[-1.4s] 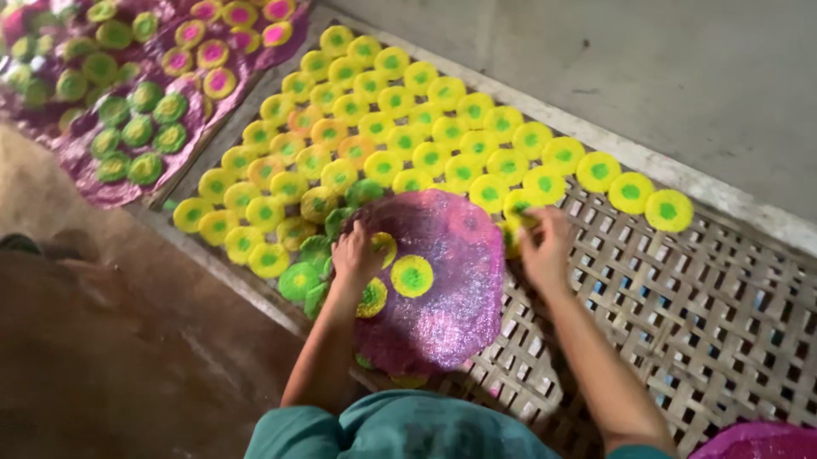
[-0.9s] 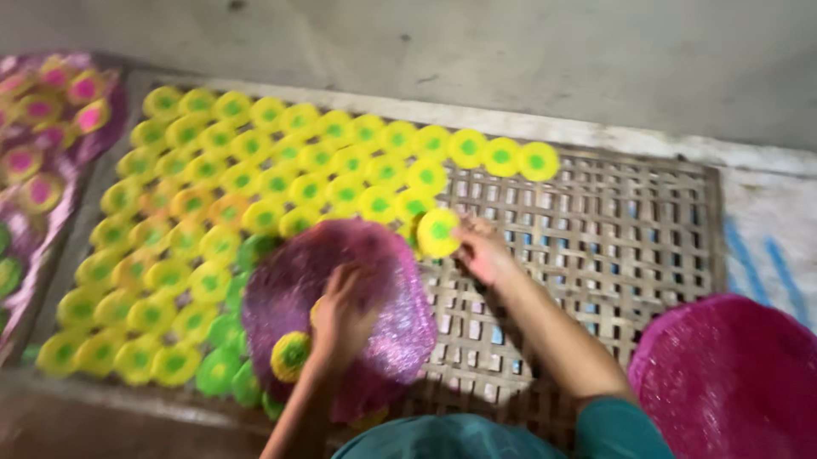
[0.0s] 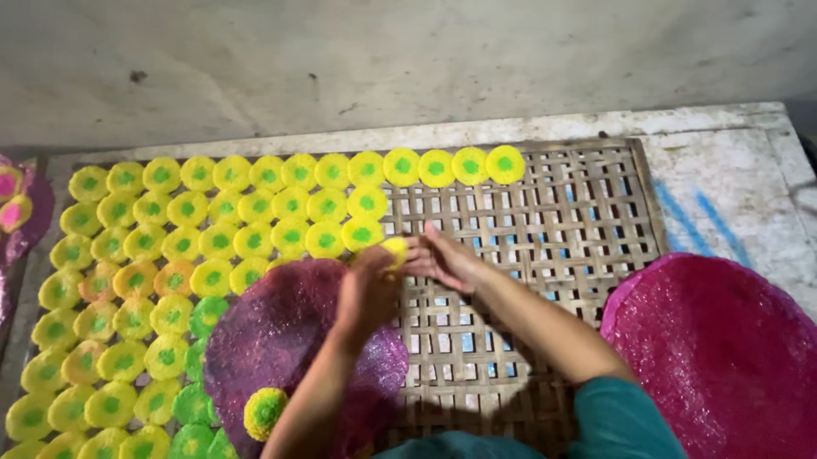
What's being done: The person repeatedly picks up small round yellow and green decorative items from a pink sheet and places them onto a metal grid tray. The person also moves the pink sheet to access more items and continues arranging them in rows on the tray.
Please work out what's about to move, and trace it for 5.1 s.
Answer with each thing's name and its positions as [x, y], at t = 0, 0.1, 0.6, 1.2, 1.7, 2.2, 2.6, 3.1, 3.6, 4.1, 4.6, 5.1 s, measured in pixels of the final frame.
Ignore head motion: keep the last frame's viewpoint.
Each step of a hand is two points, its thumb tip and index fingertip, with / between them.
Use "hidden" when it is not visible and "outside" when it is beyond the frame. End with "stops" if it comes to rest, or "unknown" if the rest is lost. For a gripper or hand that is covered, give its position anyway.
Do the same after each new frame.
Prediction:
yellow disc with green center: [394, 252] [422, 243] [537, 156] [535, 164] stops
yellow disc with green center: [266, 413] [266, 413] [266, 413] [282, 387] [569, 174] [571, 159] [559, 180] stops
round translucent pink sheet: [304, 360] [304, 360] [304, 360] [304, 360] [304, 360] [304, 360] [312, 363] [477, 326] outside hidden hidden hidden
left hand: [400, 273]/[395, 267] [433, 269]/[424, 253] [307, 321]/[283, 298] [296, 391]/[283, 372] [426, 371]/[414, 335] [423, 375]/[409, 330] [399, 367]/[382, 338] [333, 420]/[326, 395] outside outside outside outside
right hand: [429, 230]/[410, 244] [442, 231]/[428, 229] [538, 155]/[548, 143] [325, 375]/[316, 375] [561, 174]/[568, 162] [572, 152]/[585, 141] [385, 336]/[400, 332] [571, 326]/[570, 314] outside [104, 457]/[100, 434] [37, 351]/[43, 332] outside

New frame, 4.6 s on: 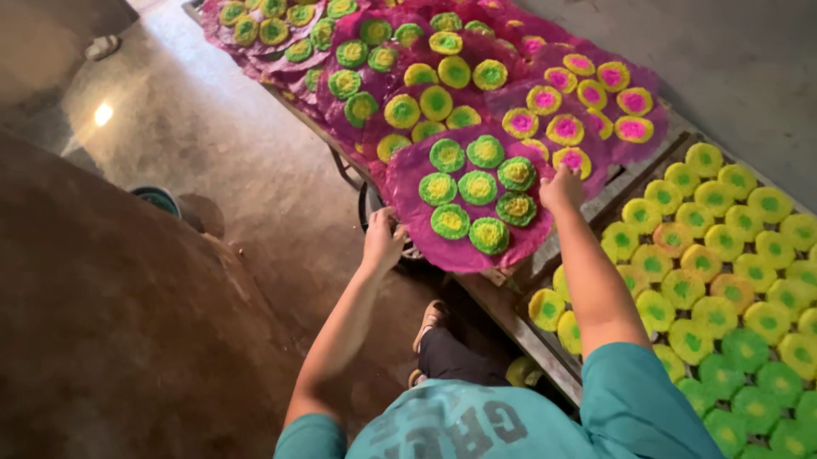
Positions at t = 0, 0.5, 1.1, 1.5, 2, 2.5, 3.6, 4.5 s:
pink sheet with green discs: [472, 198] [476, 222] [418, 180] [409, 180] [374, 152] [406, 157] [556, 215] [693, 335]
left hand: [404, 226]/[391, 209] [401, 202]/[399, 199] [354, 152]/[344, 136] [350, 147]/[334, 121] [339, 119]/[341, 99] [350, 110]/[351, 105] [532, 153]/[537, 143] [776, 327]/[778, 299]
right hand: [541, 173]/[555, 166] [538, 147]/[540, 144] [471, 151]/[483, 145] [457, 140]/[464, 133] [448, 144]/[458, 137] [465, 131]/[467, 128] [684, 297]/[699, 311] outside

